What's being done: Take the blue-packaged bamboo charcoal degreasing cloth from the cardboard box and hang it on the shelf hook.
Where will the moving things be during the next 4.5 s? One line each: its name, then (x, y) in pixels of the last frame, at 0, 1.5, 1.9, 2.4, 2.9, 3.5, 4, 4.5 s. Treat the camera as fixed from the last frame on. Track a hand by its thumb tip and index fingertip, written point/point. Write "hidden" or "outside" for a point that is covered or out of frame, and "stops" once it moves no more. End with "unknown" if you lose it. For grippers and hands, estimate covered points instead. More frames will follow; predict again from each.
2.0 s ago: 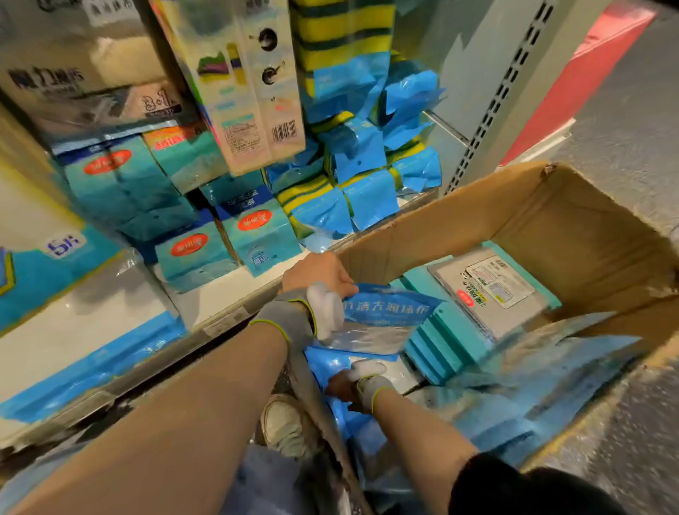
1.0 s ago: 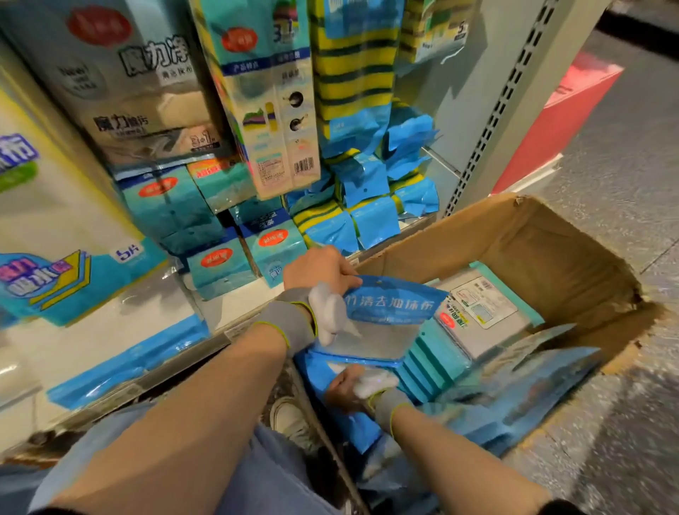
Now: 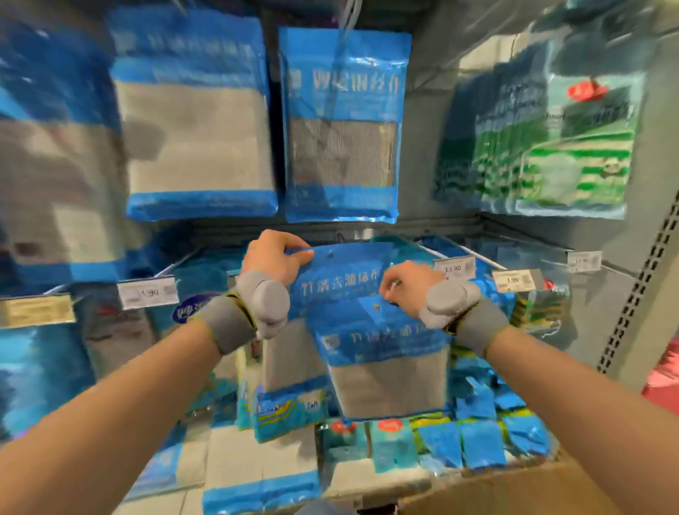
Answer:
blue-packaged degreasing cloth: (308, 329) (95, 277) (81, 277) (57, 279) outside (12, 170) (159, 107) (170, 98)
blue-packaged degreasing cloth: (384, 361) (133, 74) (138, 95) (151, 101) outside outside hidden hidden
left hand: (311, 251)/(310, 249) (62, 156)/(76, 159) (61, 167)/(70, 167) (34, 176)/(19, 173) outside outside (114, 43)/outside (112, 37)/outside
right hand: (386, 295)/(378, 296) outside outside (182, 21)/outside (33, 193)/(39, 177) outside outside outside

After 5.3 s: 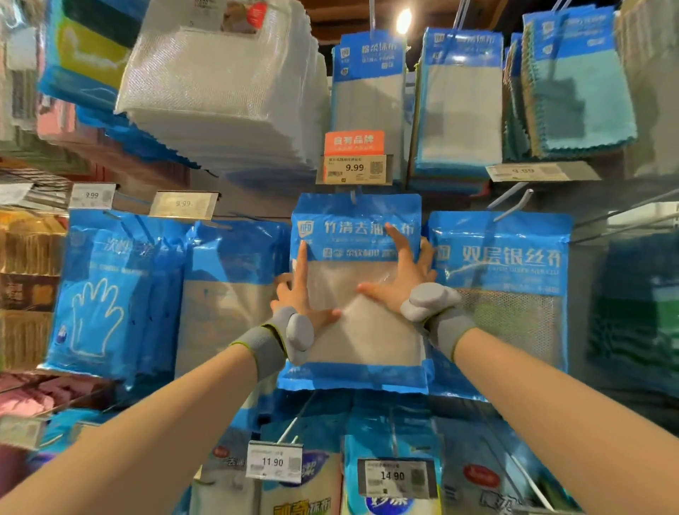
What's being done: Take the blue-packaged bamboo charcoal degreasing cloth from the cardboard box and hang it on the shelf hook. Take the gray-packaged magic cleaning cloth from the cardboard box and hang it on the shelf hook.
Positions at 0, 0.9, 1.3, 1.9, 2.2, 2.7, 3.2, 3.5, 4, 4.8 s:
blue-packaged degreasing cloth: (358, 292) (350, 310) stops
left hand: (343, 308)/(299, 240) outside unknown
right hand: (359, 284)/(387, 224) outside outside unknown

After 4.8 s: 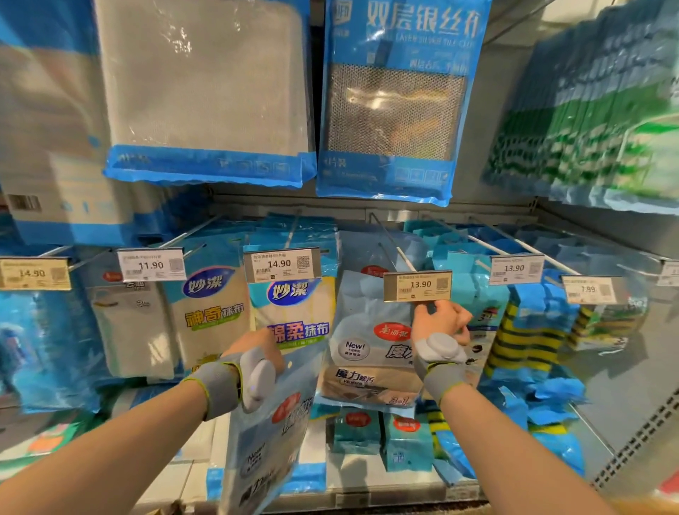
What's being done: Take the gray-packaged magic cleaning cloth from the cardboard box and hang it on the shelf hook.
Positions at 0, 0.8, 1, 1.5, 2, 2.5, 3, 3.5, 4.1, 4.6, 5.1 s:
gray-packaged magic cleaning cloth: (271, 435) (272, 448) (269, 448) (306, 410) (367, 378) (398, 360) (399, 344) (396, 345) (389, 352) (384, 327) (381, 308)
gray-packaged magic cleaning cloth: (373, 345) (383, 343) (382, 343) (372, 315) (378, 284) hidden hidden hidden hidden hidden hidden
left hand: (280, 365)/(274, 362) (275, 381)/(271, 379) (266, 383)/(262, 380) (303, 356)/(298, 359) (352, 323)/(353, 326) (376, 304)/(372, 301) (379, 280)/(372, 276) (378, 272)/(374, 269) (370, 278)/(364, 277) (343, 282)/(329, 263) (345, 309)/(348, 302)
right hand: (424, 309)/(424, 309) (445, 284)/(447, 279) (381, 351)/(408, 322) (377, 327)/(387, 300) (411, 310)/(400, 321) (438, 312)/(441, 303) (446, 288)/(447, 285) (445, 286)/(447, 280) (405, 330)/(432, 306) unknown

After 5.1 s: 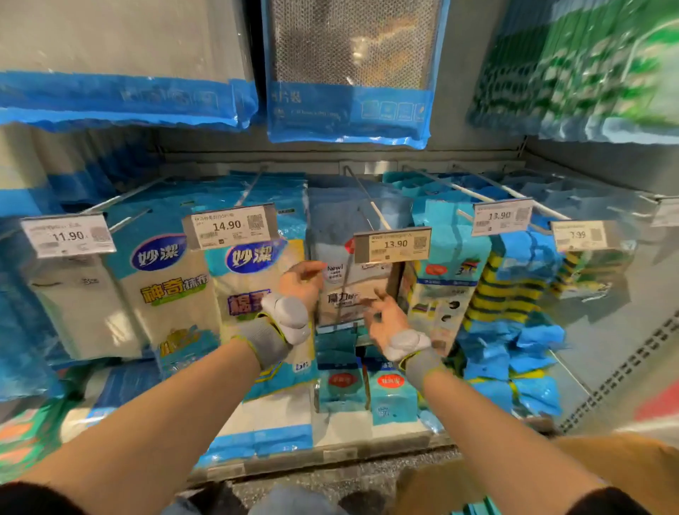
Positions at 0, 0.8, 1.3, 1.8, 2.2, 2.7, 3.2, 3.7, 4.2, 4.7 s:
gray-packaged magic cleaning cloth: hidden hidden hidden outside outside outside (391, 427) (339, 386) (325, 388) (312, 399)
gray-packaged magic cleaning cloth: hidden hidden hidden outside outside outside (486, 397) (361, 297) stops
left hand: (318, 276)/(322, 269) outside outside outside outside (484, 459)/(472, 456) (368, 332)/(366, 327) (327, 329)/(324, 325) (319, 330)/(315, 331) (313, 339)/(309, 335)

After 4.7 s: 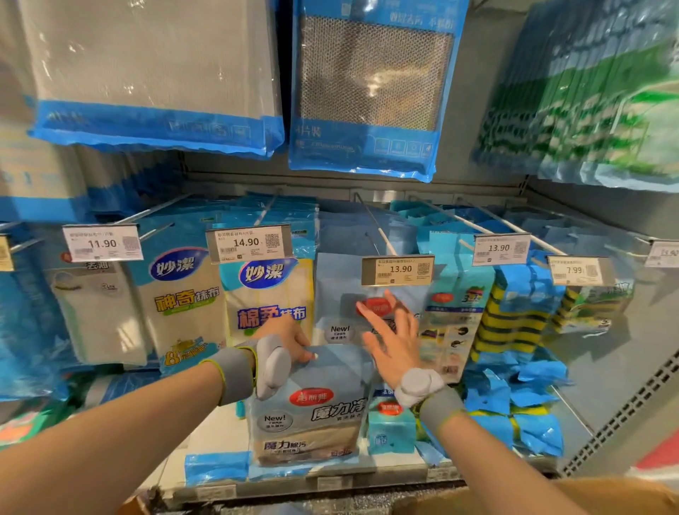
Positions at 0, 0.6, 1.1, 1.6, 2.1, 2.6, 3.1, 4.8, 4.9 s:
gray-packaged magic cleaning cloth: (312, 409) (310, 393) (370, 373) (370, 344) (365, 338) (350, 315) (359, 292) stops
gray-packaged magic cleaning cloth: (363, 313) (355, 289) (354, 270) hidden hidden hidden hidden hidden hidden
left hand: (315, 352)/(311, 349) (311, 336)/(301, 339) (360, 314)/(349, 317) (348, 271)/(340, 280) (340, 271)/(323, 276) (317, 305)/(312, 296) (353, 342)/(359, 348) outside outside
right hand: (369, 329)/(364, 303) (354, 296)/(345, 306) (373, 310)/(384, 306) (405, 279)/(404, 273) (369, 331)/(371, 301) (362, 308)/(370, 284) (413, 356)/(403, 352) outside outside

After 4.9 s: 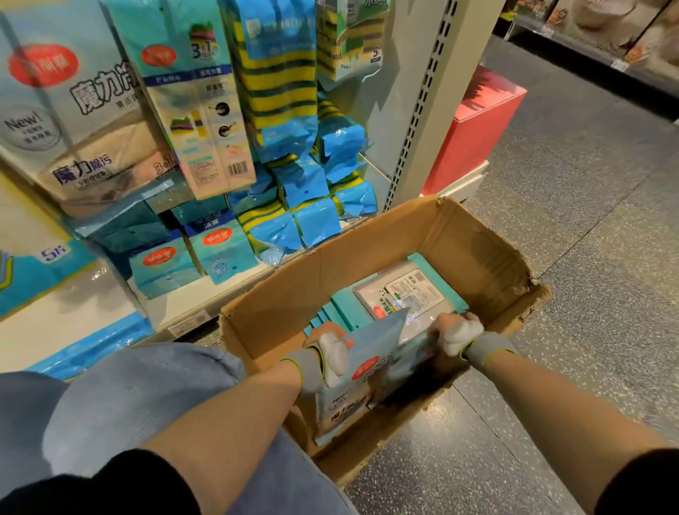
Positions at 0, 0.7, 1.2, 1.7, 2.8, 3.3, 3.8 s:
gray-packaged magic cleaning cloth: (359, 377) (166, 245) outside outside outside outside outside
gray-packaged magic cleaning cloth: (412, 359) (263, 236) (164, 179) (25, 139) (13, 143) outside (42, 108)
left hand: (350, 339)/(346, 343) (116, 146)/(129, 146) outside outside outside outside outside
right hand: (433, 346)/(430, 345) (263, 136)/(271, 137) (87, 50)/(105, 40) (12, 28)/(32, 47) (13, 28)/(58, 3) outside/(9, 49) (2, 93)/outside

